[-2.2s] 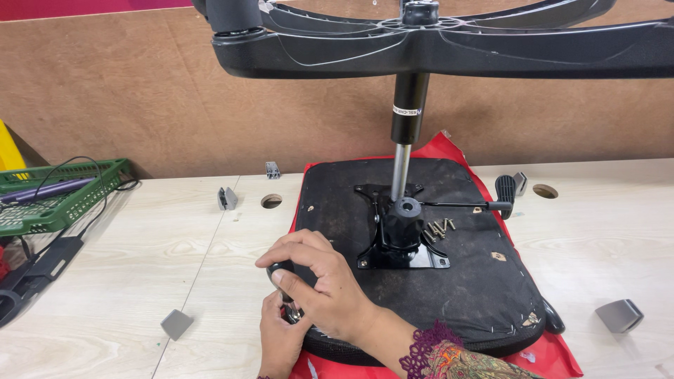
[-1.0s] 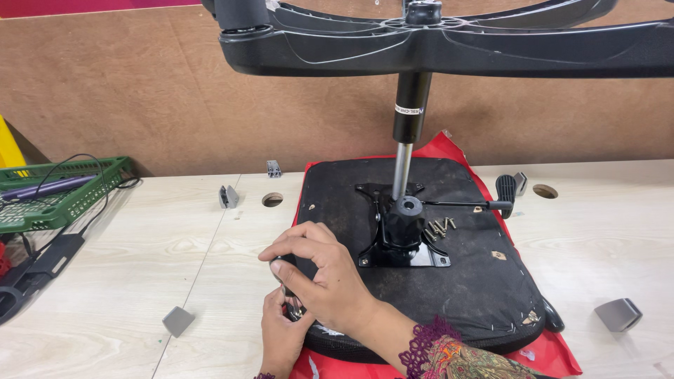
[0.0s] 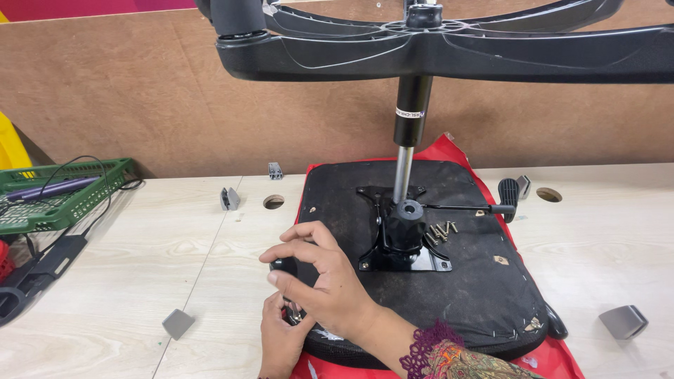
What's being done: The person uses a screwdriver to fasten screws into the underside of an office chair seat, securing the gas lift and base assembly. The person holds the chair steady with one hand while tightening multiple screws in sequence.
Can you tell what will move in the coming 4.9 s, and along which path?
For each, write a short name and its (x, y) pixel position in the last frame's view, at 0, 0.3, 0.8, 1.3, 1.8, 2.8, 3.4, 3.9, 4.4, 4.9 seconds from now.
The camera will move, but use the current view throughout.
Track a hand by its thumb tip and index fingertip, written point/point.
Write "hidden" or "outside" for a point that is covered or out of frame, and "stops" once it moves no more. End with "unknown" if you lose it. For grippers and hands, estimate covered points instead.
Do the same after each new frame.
left hand: (319, 311)/(298, 302) (318, 311)/(296, 293) (317, 310)/(296, 293) (317, 311)/(294, 312) (317, 312)/(295, 310) (317, 310)/(296, 300) (316, 311)/(296, 297) stops
right hand: (278, 278)/(267, 263) (276, 278)/(264, 269) (273, 282)/(266, 264) (290, 264)/(274, 253) (286, 269)/(269, 260) (277, 279)/(270, 262) (282, 278)/(268, 262) (282, 278)/(266, 267) (273, 279)/(267, 269) (272, 286)/(268, 268)

